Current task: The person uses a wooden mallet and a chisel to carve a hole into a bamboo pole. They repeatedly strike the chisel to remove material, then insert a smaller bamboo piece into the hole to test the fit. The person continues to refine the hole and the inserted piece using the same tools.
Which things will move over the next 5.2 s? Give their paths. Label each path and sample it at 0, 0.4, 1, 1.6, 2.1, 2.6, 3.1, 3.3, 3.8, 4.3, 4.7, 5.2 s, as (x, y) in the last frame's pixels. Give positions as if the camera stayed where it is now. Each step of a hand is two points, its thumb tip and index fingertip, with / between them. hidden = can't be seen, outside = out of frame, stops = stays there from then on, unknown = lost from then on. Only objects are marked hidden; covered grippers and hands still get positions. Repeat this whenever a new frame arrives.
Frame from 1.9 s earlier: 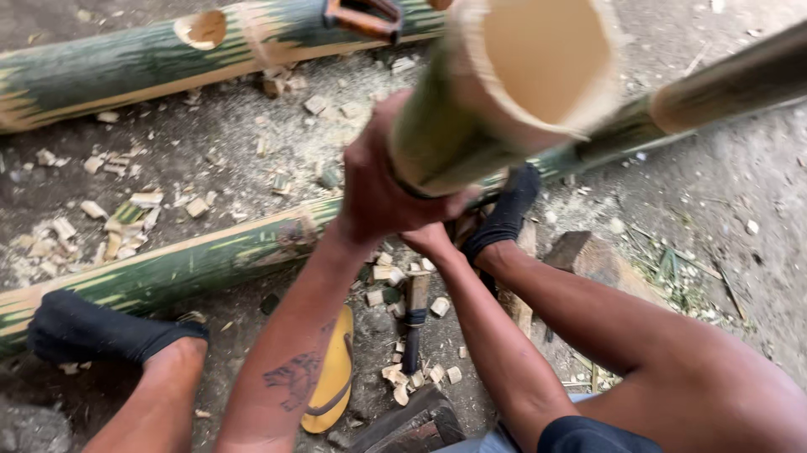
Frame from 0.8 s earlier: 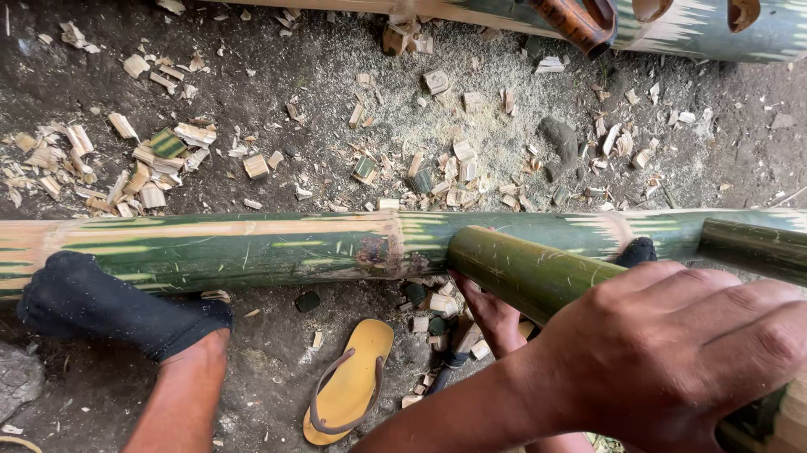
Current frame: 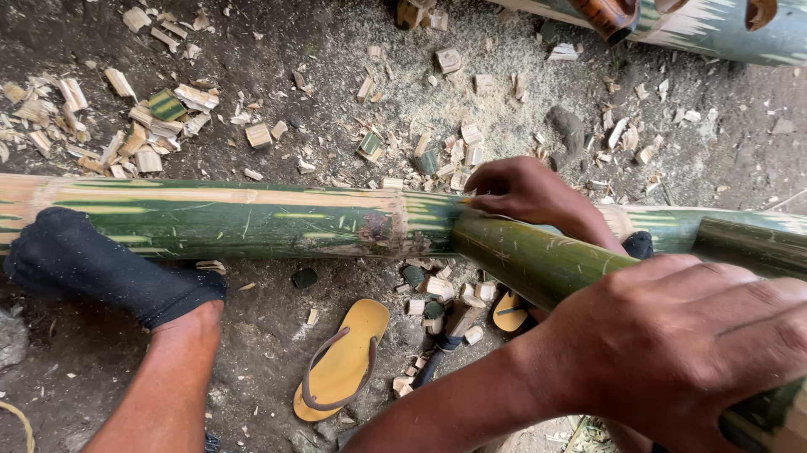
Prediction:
short green bamboo piece: (612, 289) (607, 292) (712, 337) outside outside outside outside outside outside (775, 424) (779, 449) (754, 421)
small yellow pencil: (467, 195) hidden hidden hidden hidden hidden hidden (520, 248) hidden hidden hidden hidden
left hand: outside/(801, 314) outside/(789, 294) (784, 421)/(791, 266) outside outside outside outside outside outside outside/(787, 383) outside/(793, 417) outside/(773, 418)
right hand: (480, 202)/(470, 189) (432, 218)/(430, 218) (426, 227)/(428, 229) (437, 199)/(438, 202) (503, 183)/(495, 185) (500, 216)/(493, 221) (493, 202)/(485, 208) (509, 249)/(506, 256) (529, 271)/(523, 261) (487, 289)/(483, 286) (472, 293)/(469, 279) (452, 242)/(428, 231)

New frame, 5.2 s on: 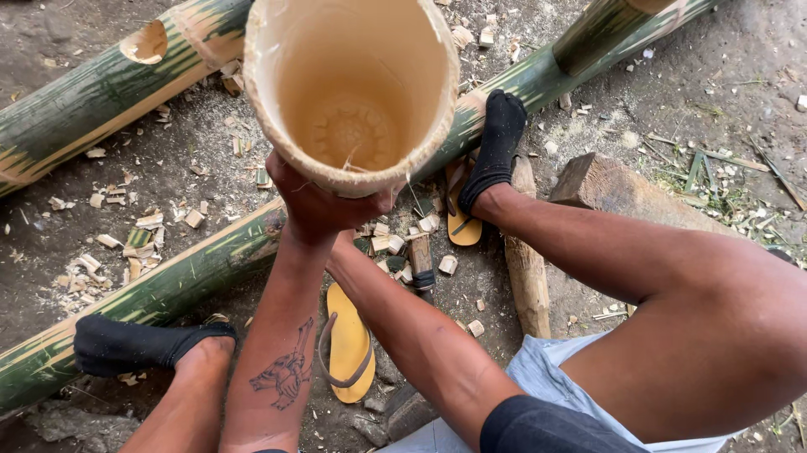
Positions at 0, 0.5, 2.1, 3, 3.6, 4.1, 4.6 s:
short green bamboo piece: (351, 126) (406, 199) (421, 256) (379, 81) (376, 51) (451, 95) (504, 123)
long bamboo pole with inserted legs: (267, 232) (267, 232) (267, 232) (267, 232) (257, 234) (264, 205) (294, 206)
small yellow pencil: hidden hidden hidden (444, 144) (475, 152) hidden hidden
left hand: (397, 186)/(334, 116) (387, 183)/(316, 132) (415, 202)/(388, 170) (285, 80)/(246, 25) (350, 227)/(324, 152) (348, 218)/(335, 155) (350, 213)/(341, 152)
right hand: (301, 185)/(293, 191) (342, 191)/(333, 200) (491, 149)/(480, 164) (387, 177)/(437, 155) (426, 189)/(474, 162) (528, 190)/(572, 137) (545, 212)/(587, 184)

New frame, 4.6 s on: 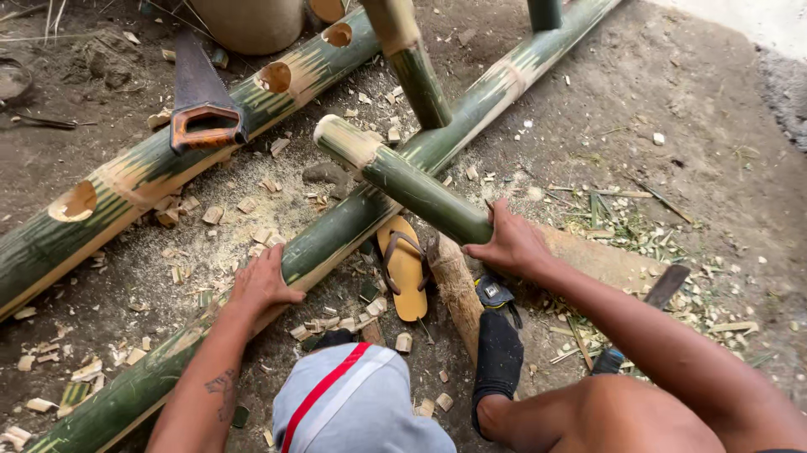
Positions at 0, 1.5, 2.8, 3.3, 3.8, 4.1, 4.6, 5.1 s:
short green bamboo piece: (406, 182) (562, 159) (555, 168) (558, 176) (565, 179) (573, 186) (563, 168) (575, 171)
long bamboo pole with inserted legs: (240, 308) (593, 158) stops
machete with blue-black handle: (649, 308) (649, 302) (649, 253) (674, 249) (673, 234) (641, 241) (694, 229) (695, 229)
left hand: (299, 298)/(278, 244) (586, 196)/(564, 156) (595, 208)/(578, 163) (592, 217)/(579, 163) (592, 227)/(594, 172) (601, 235)/(610, 177) (607, 205)/(582, 174) (612, 212)/(596, 167)
right hand: (467, 248)/(495, 213) (579, 350)/(593, 354) (589, 301)/(595, 304) (609, 298)/(614, 303) (607, 304)/(614, 308) (588, 300)/(591, 301) (608, 293)/(612, 297) (607, 290)/(613, 293)

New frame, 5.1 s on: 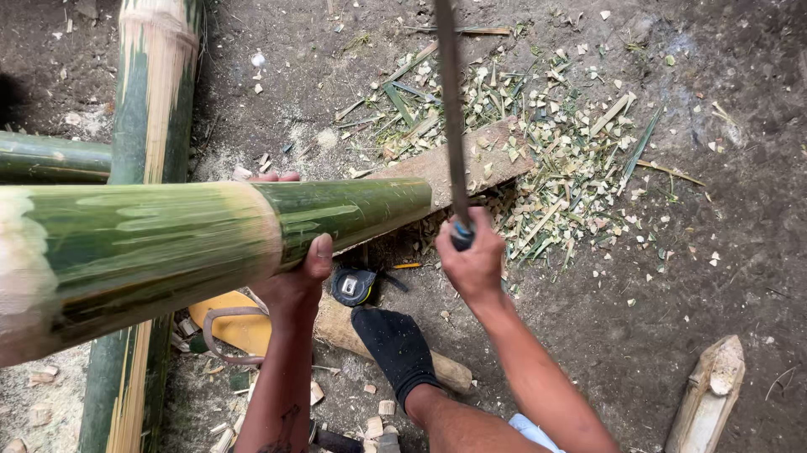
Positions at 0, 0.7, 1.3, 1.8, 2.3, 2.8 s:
short green bamboo piece: (227, 242) (225, 250) (234, 258) (224, 254) (200, 231) (215, 237)
machete with blue-black handle: (454, 126) (452, 142) (448, 133) (439, 159) (434, 140) (456, 132)
left hand: (327, 234)/(262, 189) (328, 247)/(271, 194) (335, 263)/(269, 190) (325, 237)/(264, 191) (293, 229)/(237, 185) (307, 244)/(259, 185)
right hand: (441, 229)/(449, 228) (454, 239)/(463, 239) (448, 237)/(455, 237) (441, 250)/(458, 247) (433, 242)/(445, 243) (439, 242)/(447, 246)

